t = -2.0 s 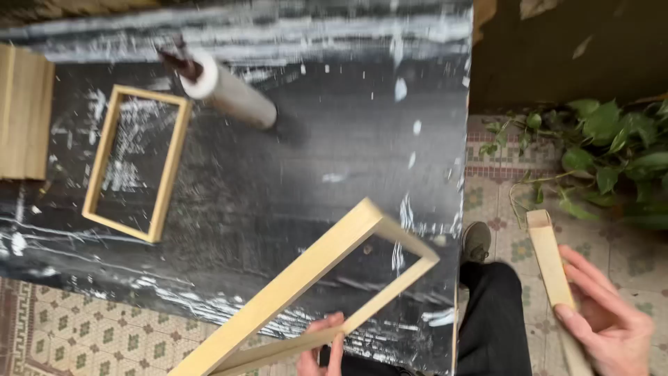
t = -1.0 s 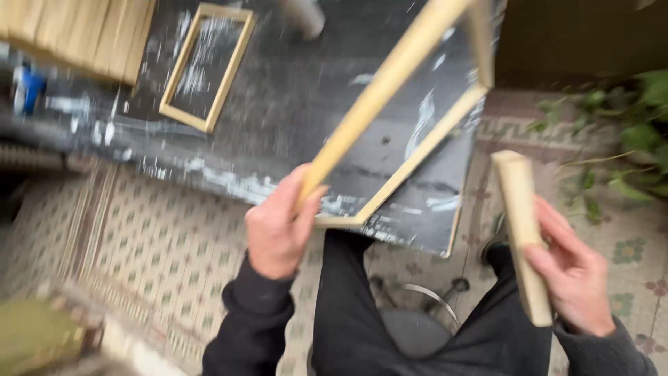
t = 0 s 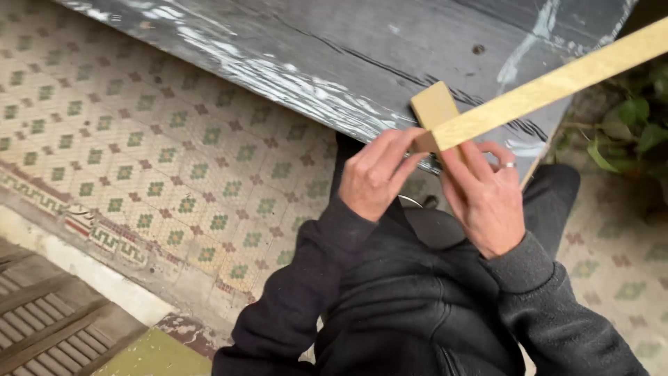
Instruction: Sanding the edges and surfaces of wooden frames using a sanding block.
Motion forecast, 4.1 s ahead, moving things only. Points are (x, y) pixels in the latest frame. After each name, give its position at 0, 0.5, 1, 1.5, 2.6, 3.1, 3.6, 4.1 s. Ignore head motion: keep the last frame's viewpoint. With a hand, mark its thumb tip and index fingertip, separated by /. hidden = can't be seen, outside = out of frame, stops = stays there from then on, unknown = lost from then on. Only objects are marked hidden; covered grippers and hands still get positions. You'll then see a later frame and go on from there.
large rectangular wooden frame: (543, 89) (521, 102) (529, 98) (532, 90) (548, 88) (546, 85) (540, 92) (540, 96)
wooden sanding block: (447, 134) (435, 147) (437, 156) (439, 159) (443, 161) (469, 134) (507, 97) (494, 138)
left hand: (420, 154)/(418, 131) (412, 156)/(411, 130) (413, 156)/(414, 130) (412, 154)/(410, 130) (410, 158)/(409, 132) (416, 153)/(413, 133) (418, 153)/(410, 144) (422, 158)/(410, 149)
right hand: (450, 183)/(447, 147) (449, 192)/(444, 157) (453, 196)/(446, 156) (453, 197)/(446, 158) (463, 201)/(456, 162) (480, 179)/(475, 139) (494, 169)/(489, 131) (501, 175)/(496, 135)

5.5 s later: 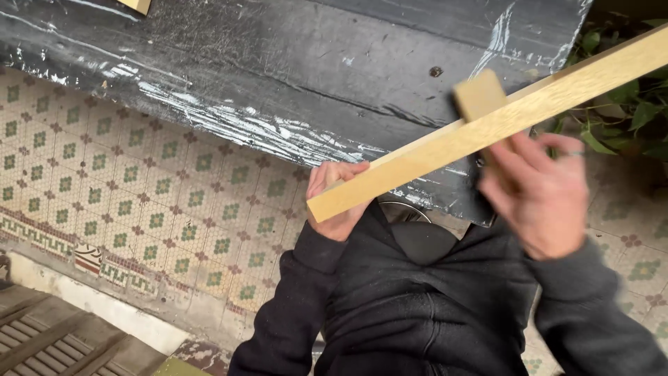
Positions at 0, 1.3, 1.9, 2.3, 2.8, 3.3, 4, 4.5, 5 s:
large rectangular wooden frame: (480, 131) (503, 118) (498, 116) (503, 120) (499, 120) (487, 118) (411, 63) stops
wooden sanding block: (491, 113) (518, 97) (542, 119) (504, 107) (534, 125) (510, 134) (502, 116) (521, 101) (547, 98)
left hand: (374, 185)/(352, 183) (371, 189)/(363, 176) (369, 190)/(361, 170) (371, 189)/(359, 175) (368, 189)/(357, 180) (356, 191)/(354, 175) (344, 182)/(334, 161) (345, 181)/(333, 167) (343, 184)/(336, 169)
right hand: (475, 185)/(468, 152) (509, 171)/(503, 137) (520, 171)/(515, 128) (511, 173)/(504, 137) (526, 169)/(518, 132) (522, 172)/(521, 132) (522, 166)/(520, 125) (523, 158)/(523, 120) (525, 159)/(526, 118)

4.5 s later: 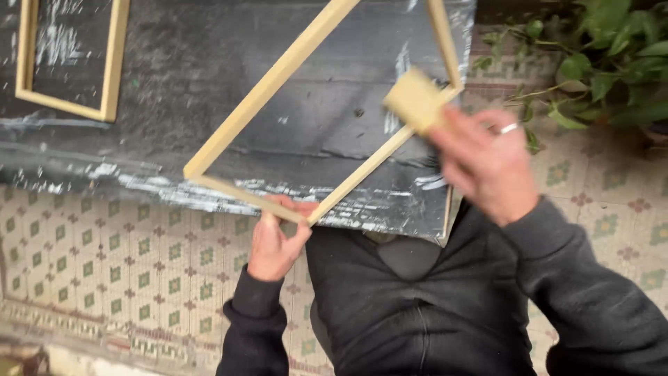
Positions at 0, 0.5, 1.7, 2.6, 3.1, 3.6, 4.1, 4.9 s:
large rectangular wooden frame: (334, 104) (336, 104) (329, 108) (331, 116) (328, 124) (335, 126) (330, 140) (332, 134)
wooden sanding block: (433, 117) (453, 110) (420, 151) (358, 178) (383, 174) (338, 202) (356, 202) (358, 215)
left hand: (305, 219)/(292, 208) (304, 222)/(294, 210) (306, 219)/(282, 184) (306, 218)/(272, 178) stops
right hand: (454, 165)/(438, 134) (455, 165)/(439, 131) (437, 187)/(418, 159) (402, 213)/(374, 187) (392, 221)/(372, 197) (372, 235)/(346, 209) (363, 243)/(343, 219) (361, 254)/(342, 227)

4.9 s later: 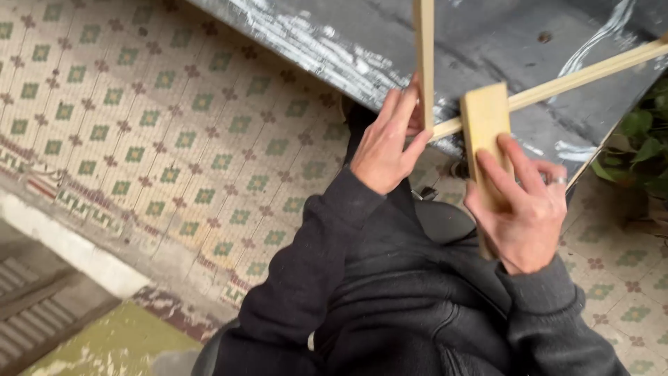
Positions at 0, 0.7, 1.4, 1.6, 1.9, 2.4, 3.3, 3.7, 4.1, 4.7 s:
large rectangular wooden frame: (532, 47) (538, 47) (533, 36) (528, 42) (524, 41) outside outside outside (666, 127) (664, 128)
wooden sanding block: (491, 155) (458, 167) (577, 245) (600, 260) (604, 233) (644, 219) (525, 153) (538, 116) (525, 164) (530, 163)
left hand: (425, 132)/(415, 71) (429, 133)/(416, 72) (432, 136)/(426, 93) (432, 145)/(424, 101) (424, 157)/(410, 123) outside (482, 159)/(491, 117) (496, 158)/(504, 129) stops

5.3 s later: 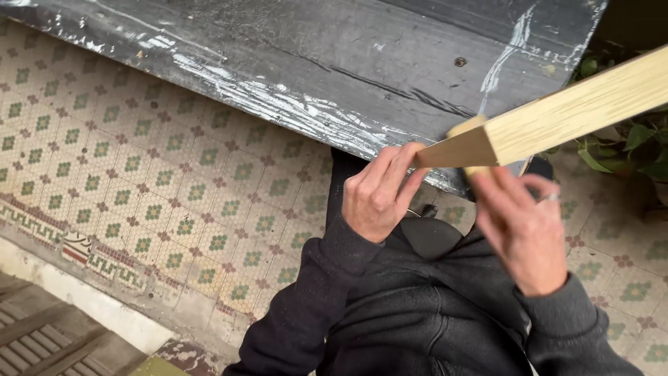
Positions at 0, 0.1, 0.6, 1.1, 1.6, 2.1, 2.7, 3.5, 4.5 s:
large rectangular wooden frame: (548, 117) (550, 116) (550, 113) (559, 109) (549, 100) (562, 104) (553, 101) (542, 97) (539, 91)
wooden sanding block: (482, 167) (458, 137) (480, 138) (444, 172) (450, 134) (504, 161) (485, 163) (520, 128) (486, 143)
left hand: (421, 164)/(417, 140) (421, 165)/(417, 141) (420, 165)/(415, 139) (421, 162)/(418, 136) (417, 164)/(413, 138) (410, 165)/(407, 137) (406, 171)/(402, 151) (404, 174)/(398, 155) (410, 166)/(407, 151)
right hand: (484, 205)/(478, 170) (459, 200)/(450, 158) (484, 195)/(476, 162) (451, 220)/(443, 180) (458, 200)/(449, 159) (505, 198)/(496, 161) (490, 204)/(482, 165) (514, 167)/(512, 124) (489, 178)/(480, 146)

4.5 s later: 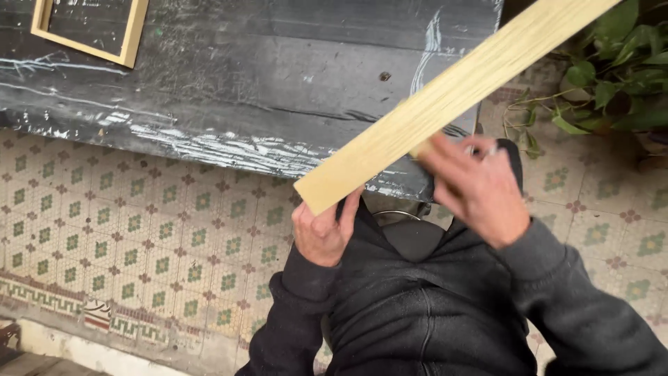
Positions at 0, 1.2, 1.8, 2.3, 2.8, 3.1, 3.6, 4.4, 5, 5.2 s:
large rectangular wooden frame: (454, 96) (342, 50) (342, 50) (342, 50) (340, 47) (336, 50) (373, 78) (386, 91) stops
wooden sanding block: (428, 149) (464, 132) (468, 118) (464, 131) (431, 141) (419, 153) (440, 123) (430, 159) (417, 171) (395, 189)
left hand: (358, 187)/(351, 174) (332, 151)/(327, 135) (329, 154)/(323, 138) (330, 153)/(323, 137) (337, 150)/(330, 134) (334, 152)/(329, 136) (337, 156)/(326, 139) (342, 150)/(325, 127) stops
right hand: (440, 180)/(422, 153) (467, 169)/(457, 138) (473, 152)/(465, 124) (474, 170)/(463, 141) (444, 182)/(429, 151) (436, 191)/(419, 161) (441, 163)/(440, 137) (430, 211)/(415, 176) (422, 209)/(408, 177) (399, 226)/(384, 195)

